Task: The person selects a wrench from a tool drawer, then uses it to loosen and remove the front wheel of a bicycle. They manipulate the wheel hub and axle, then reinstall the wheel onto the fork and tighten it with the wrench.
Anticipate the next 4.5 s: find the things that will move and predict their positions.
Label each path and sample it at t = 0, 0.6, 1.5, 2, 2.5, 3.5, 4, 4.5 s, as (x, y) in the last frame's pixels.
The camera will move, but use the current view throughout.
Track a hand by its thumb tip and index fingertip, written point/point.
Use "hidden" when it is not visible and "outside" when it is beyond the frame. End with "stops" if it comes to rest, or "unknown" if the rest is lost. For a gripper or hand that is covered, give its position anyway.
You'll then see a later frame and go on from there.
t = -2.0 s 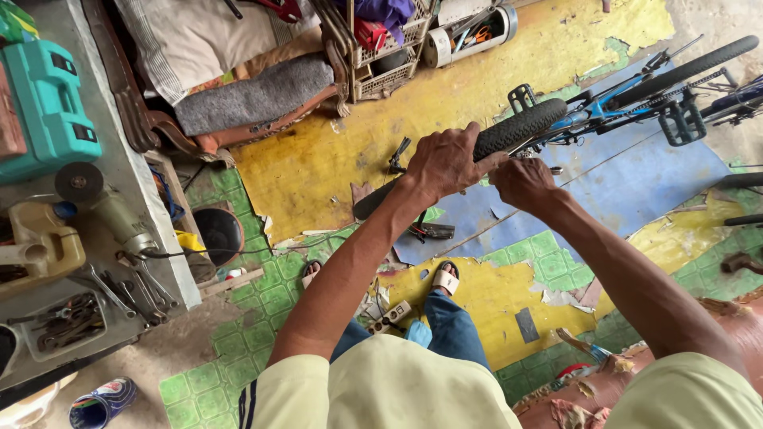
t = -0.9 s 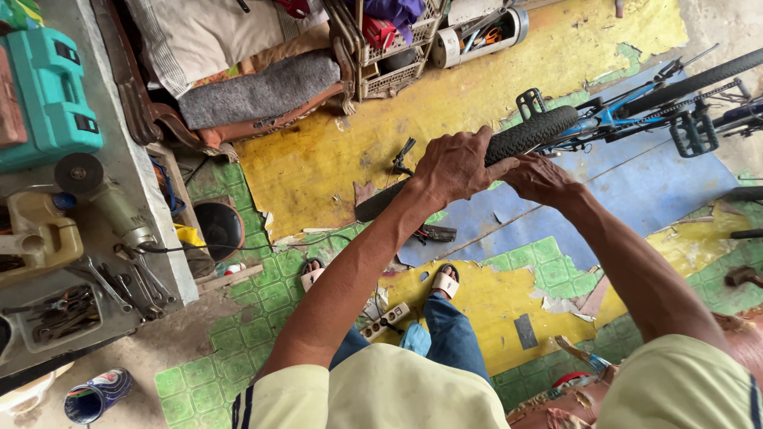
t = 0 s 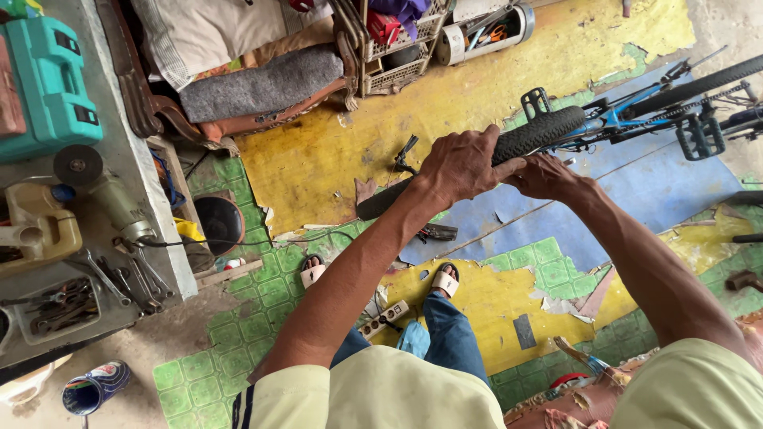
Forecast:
bicycle front wheel with black tire: (477, 156) (474, 148) (464, 140) (459, 146) (458, 150) (457, 143) stops
silver combination wrench: hidden hidden (490, 185) (471, 220) (471, 222) (462, 216) (462, 202) (466, 201)
left hand: (523, 167)/(489, 140) (519, 158)/(484, 134) (512, 148)/(478, 126) (506, 155)/(472, 133) (506, 158)/(474, 129) (509, 152)/(473, 129) stops
right hand: (501, 180)/(505, 175) (505, 177)/(508, 178) (476, 191)/(484, 191) (462, 184)/(453, 192) (457, 182)/(450, 196) (463, 180)/(452, 187) (443, 177)/(462, 180) (450, 172)/(455, 188)

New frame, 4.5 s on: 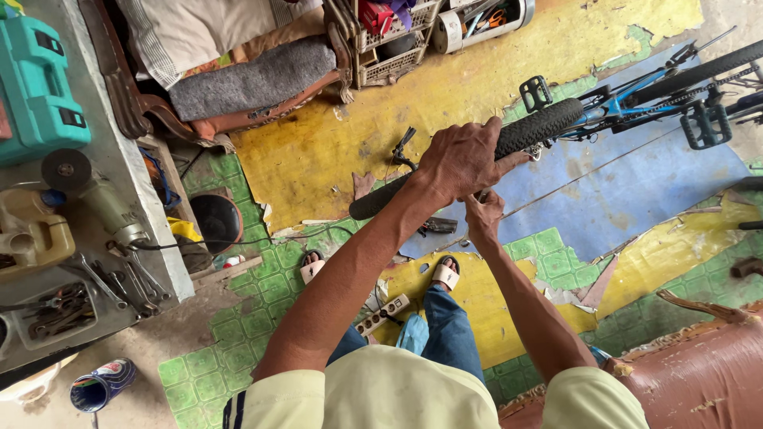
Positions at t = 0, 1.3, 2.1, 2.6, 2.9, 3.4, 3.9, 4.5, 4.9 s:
bicycle front wheel with black tire: (472, 153) (472, 155) (467, 155) (459, 160) (458, 158) (455, 155) (455, 155) (456, 156) (478, 170)
silver combination wrench: (477, 209) (476, 217) (517, 205) (420, 240) (400, 232) (393, 217) (419, 213) (425, 231) (363, 300)
left hand: (525, 161)/(488, 137) (525, 165)/(493, 126) (519, 156)/(488, 127) (522, 155)/(490, 122) (516, 152)/(484, 122) (511, 144)/(479, 118) (501, 147)/(469, 122) (504, 158)/(471, 125) (437, 204)/(415, 164)
right hand: (460, 179)/(465, 195) (458, 181)/(458, 194) (487, 182)/(485, 176) (434, 202)/(425, 195) (430, 188)/(424, 183) (417, 179)/(420, 170) (427, 174)/(430, 172) (430, 220)/(419, 216) (363, 298)/(358, 301)

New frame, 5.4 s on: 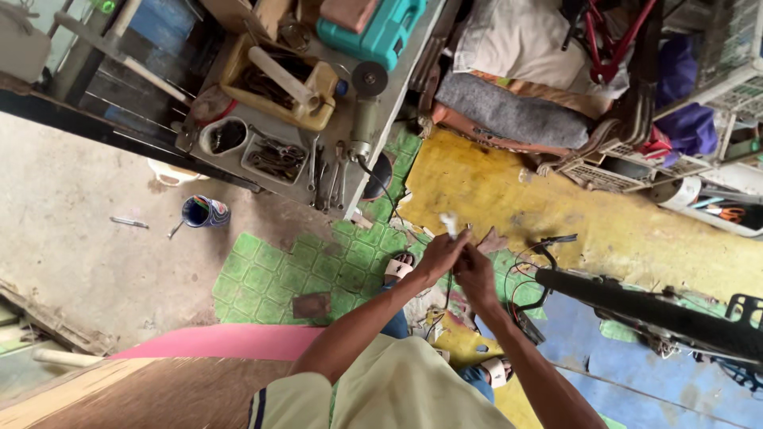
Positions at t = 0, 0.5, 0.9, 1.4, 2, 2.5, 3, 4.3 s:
bicycle front wheel with black tire: (653, 315) (653, 315) (653, 315) (653, 315) (653, 315) (584, 286) (567, 274) (585, 286)
silver combination wrench: (452, 234) (422, 214) (376, 209) (304, 134) hidden hidden hidden hidden
left hand: (472, 227)/(460, 248) (435, 203)/(436, 224) (382, 192)/(379, 200) (315, 147)/(310, 135) (401, 122)/(398, 116) (634, 228)/(628, 229) (635, 252)/(622, 247) (558, 197)/(541, 201)
right hand: (455, 256)/(449, 245) (421, 245)/(436, 222) (489, 310)/(494, 303) (458, 272)/(461, 264) (516, 266)/(512, 248) (610, 270)/(621, 278) (621, 287)/(636, 289) (622, 296)/(624, 294)

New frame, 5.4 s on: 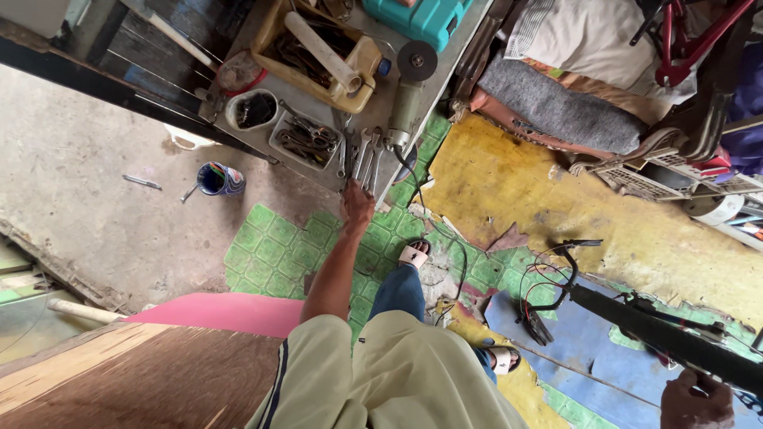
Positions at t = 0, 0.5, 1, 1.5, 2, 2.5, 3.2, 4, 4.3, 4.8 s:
bicycle front wheel with black tire: (674, 336) (683, 350) (694, 367) (657, 343) stops
second silver combination wrench: (362, 161) (359, 155) (364, 174) (488, 196) (499, 272) (370, 144) (338, 116) (451, 106) (466, 141) (512, 265)
olive-green angle grinder: (408, 95) (408, 95) (408, 95) (408, 95) (408, 95) (413, 90) (403, 121) (465, 276) (481, 403) outside
left hand: (370, 184)/(360, 179) (365, 182)/(354, 173) (374, 189)/(368, 197) (459, 227)/(457, 229) (492, 288)/(507, 272) (378, 173)/(381, 175) (336, 140)/(340, 143) (429, 132)/(431, 134) (437, 159)/(439, 163) (484, 263)/(486, 269)
right hand: (692, 376)/(691, 377) (691, 357)/(694, 358) (700, 377)/(701, 377) (690, 394)/(686, 392) (504, 268)/(502, 252) (391, 112)/(428, 98) (377, 138)/(402, 141) (435, 261)/(463, 286) (469, 372)/(469, 396) outside

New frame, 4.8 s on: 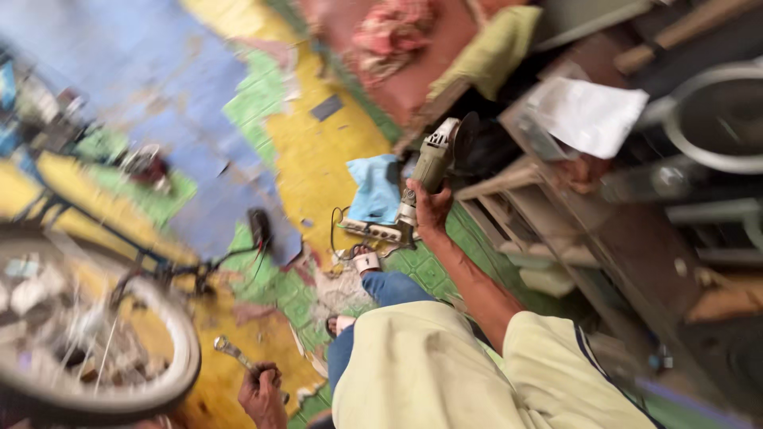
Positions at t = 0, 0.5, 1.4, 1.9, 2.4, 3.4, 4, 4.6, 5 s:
second silver combination wrench: (241, 359) (249, 279) (306, 232) (288, 249) (250, 237) hidden (52, 415) (64, 384) (58, 376)
olive-green angle grinder: (436, 161) (574, 224) (638, 216) (635, 216) hidden hidden hidden hidden hidden
left hand: (267, 367)/(268, 360) (266, 293)/(270, 289) (317, 253)/(321, 253) (306, 271)/(310, 269) (259, 261)/(265, 253) (93, 394)/(97, 381) (35, 384)/(39, 370) (48, 353)/(55, 342) (49, 350)/(47, 341)
right hand: (410, 182)/(422, 177) (558, 200)/(556, 215) (627, 210)/(670, 199) (627, 214)/(655, 213) (529, 151)/(544, 146) (123, 345)/(120, 348) (21, 428)/(2, 405) (49, 397)/(49, 387) (42, 382)/(47, 371)

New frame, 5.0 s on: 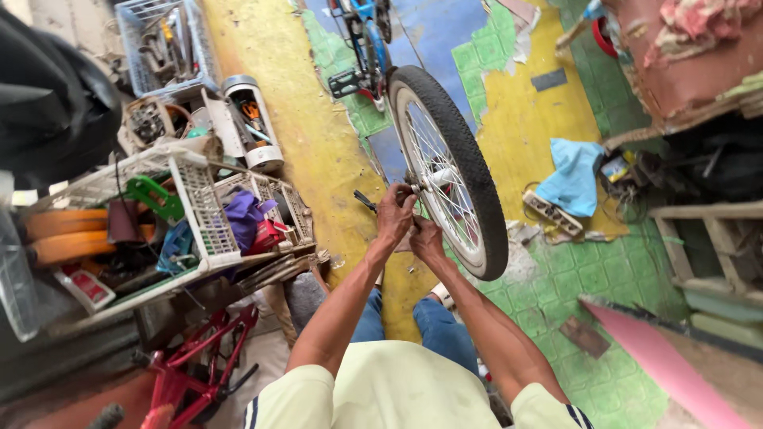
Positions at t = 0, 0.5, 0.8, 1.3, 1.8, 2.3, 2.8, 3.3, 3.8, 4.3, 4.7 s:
bicycle front wheel with black tire: (447, 174) (447, 174) (447, 174) (447, 174) (447, 174) (440, 176) (437, 174) stops
second silver combination wrench: (414, 212) (411, 210) (411, 211) (410, 224) (405, 210) (400, 197) (390, 189) (379, 177) (405, 200) (400, 206) (393, 207)
left hand: (419, 186)/(414, 178) (420, 187)/(415, 174) (418, 187)/(413, 175) (409, 179)/(418, 186) (406, 176)/(396, 174) (409, 179)/(403, 191) (404, 180)/(411, 181) (399, 177)/(403, 176) (402, 180)/(415, 195) (391, 183)/(406, 215) (384, 194)/(394, 221)
right hand: (404, 211)/(402, 205) (401, 205)/(399, 222) (403, 208)/(393, 224) (418, 217)/(406, 208) (383, 171)/(383, 157) (468, 243)/(500, 215) (463, 236)/(483, 223) (465, 239)/(484, 225) (464, 235)/(485, 221) (460, 229)/(479, 210) (465, 230)/(473, 222)

